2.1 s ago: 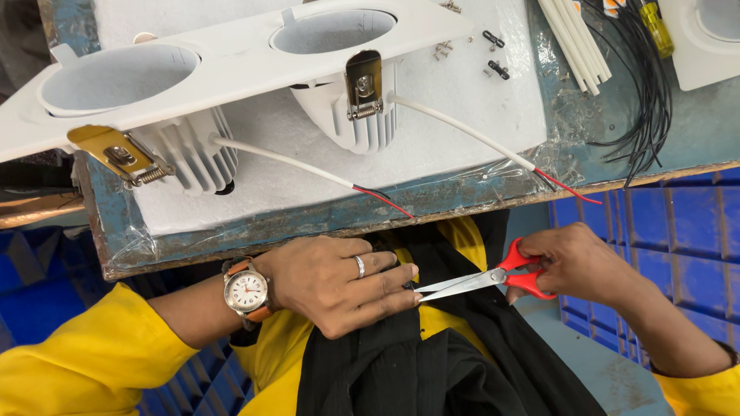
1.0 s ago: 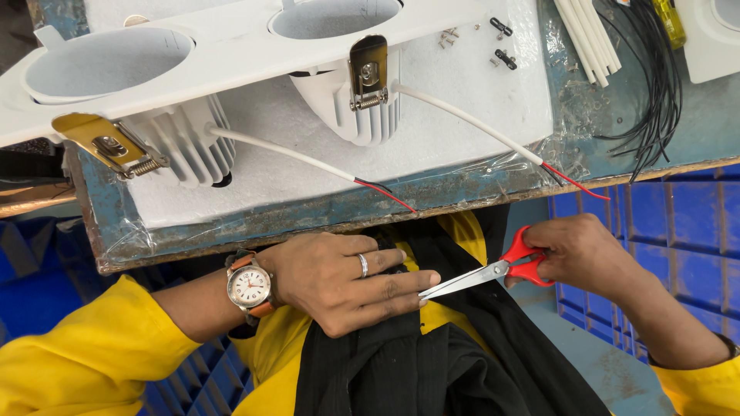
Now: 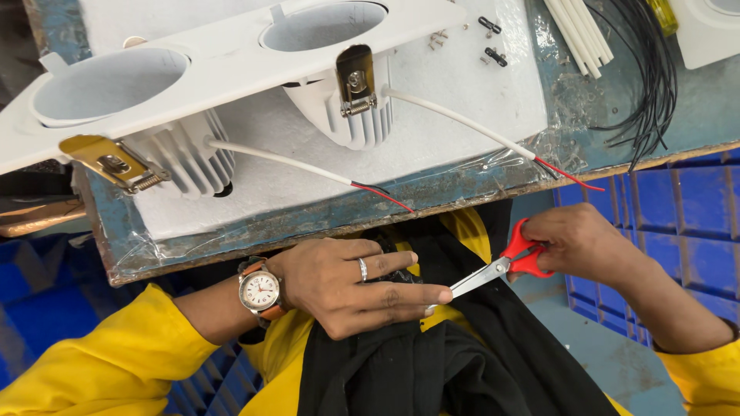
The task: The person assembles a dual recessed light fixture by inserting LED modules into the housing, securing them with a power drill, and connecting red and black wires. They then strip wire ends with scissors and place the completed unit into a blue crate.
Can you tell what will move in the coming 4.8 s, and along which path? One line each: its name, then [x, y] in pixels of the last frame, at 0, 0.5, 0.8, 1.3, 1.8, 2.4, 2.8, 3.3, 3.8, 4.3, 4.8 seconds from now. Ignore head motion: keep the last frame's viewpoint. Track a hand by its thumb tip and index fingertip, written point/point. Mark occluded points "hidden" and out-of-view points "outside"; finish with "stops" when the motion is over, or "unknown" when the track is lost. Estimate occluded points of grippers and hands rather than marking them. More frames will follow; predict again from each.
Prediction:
red-handled scissors: [499, 267] [498, 262] [499, 259] [502, 258] [505, 251] stops
left hand: [410, 303]/[422, 297] [409, 302]/[427, 296] [411, 301]/[429, 295] [409, 298]/[429, 291] [408, 298]/[428, 290] [405, 296]/[427, 289] [407, 296]/[425, 286] [407, 291]/[420, 281] [410, 292]/[418, 282] [407, 290]/[421, 283] [407, 288]/[403, 281]
right hand: [537, 259]/[542, 245] [537, 253]/[535, 240] [535, 252]/[537, 239] [537, 252]/[538, 237] [546, 235]/[541, 224] [548, 238]/[543, 222] [545, 234]/[542, 219] [541, 235]/[544, 220] [550, 230]/[546, 216] stops

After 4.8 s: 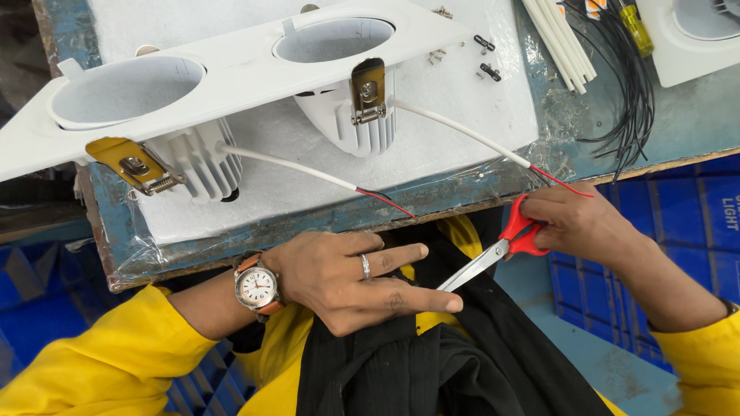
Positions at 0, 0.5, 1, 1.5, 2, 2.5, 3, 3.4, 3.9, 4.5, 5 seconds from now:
red-handled scissors: [498, 250] [499, 249] [502, 249] [483, 269] [465, 287] [457, 294] [472, 275] [398, 265] [383, 253] [379, 247] [430, 262]
left hand: [406, 289]/[401, 283] [405, 282]/[410, 279] [405, 282]/[399, 281] [404, 290]/[414, 287] [404, 290]/[411, 290] [399, 285]/[433, 290] [300, 278]/[318, 275] [269, 288]/[262, 294] [281, 292]/[271, 296] [281, 291]/[277, 283] [267, 304]/[259, 316]
right hand: [540, 233]/[532, 216] [541, 229]/[528, 215] [543, 231]/[534, 218] [493, 277]/[515, 256] [469, 310]/[480, 287] [461, 312]/[471, 300] [448, 323]/[450, 261] [417, 262]/[434, 256] [424, 249]/[431, 240] [424, 235]/[436, 228] [389, 297]/[418, 260]

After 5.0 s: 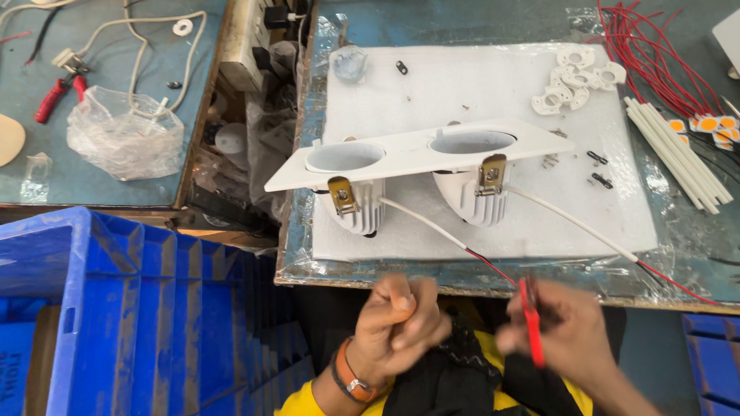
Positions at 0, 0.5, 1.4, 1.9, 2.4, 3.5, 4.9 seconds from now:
red-handled scissors: [531, 314] [498, 336] [472, 286] [472, 274] [474, 261] [473, 258] [475, 250]
left hand: [403, 300]/[400, 303] [419, 301]/[433, 337] [399, 272]/[401, 283] [411, 282]/[400, 289] [418, 281]/[403, 303] [418, 274]/[409, 288] [417, 269]/[409, 291]
right hand: [489, 338]/[518, 313] [516, 406]/[512, 364] [511, 287]/[519, 278] [511, 276]/[524, 265] [517, 255]/[535, 248] [503, 250]/[528, 242] [510, 235]/[528, 225]

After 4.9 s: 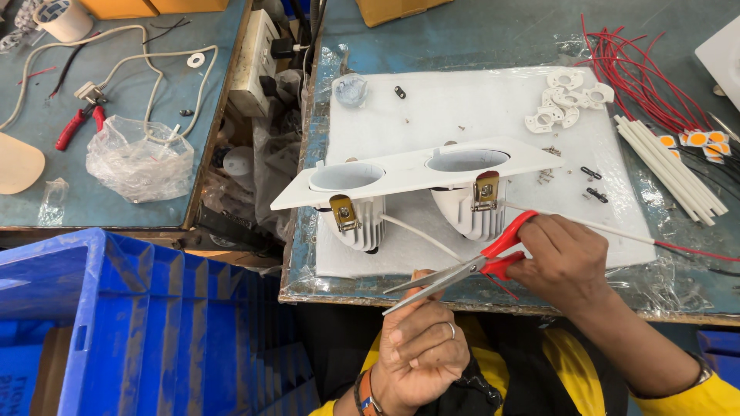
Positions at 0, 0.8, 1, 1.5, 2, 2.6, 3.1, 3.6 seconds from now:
red-handled scissors: [476, 265] [489, 319] [473, 309] [469, 298] [463, 288] [382, 235] hidden hidden
left hand: [421, 280]/[414, 300] [331, 322]/[347, 312] [358, 317]/[365, 307] [342, 331]/[345, 324] [352, 369]/[345, 306] [370, 284]/[390, 289] [21, 101]/[12, 106] [213, 101]/[193, 84]
right hand: [510, 250]/[527, 241] [488, 358]/[468, 331] [466, 332]/[452, 333] [448, 322]/[444, 331] [442, 303]/[437, 308] [388, 241]/[385, 240] [491, 228]/[486, 222] [600, 227]/[600, 223]

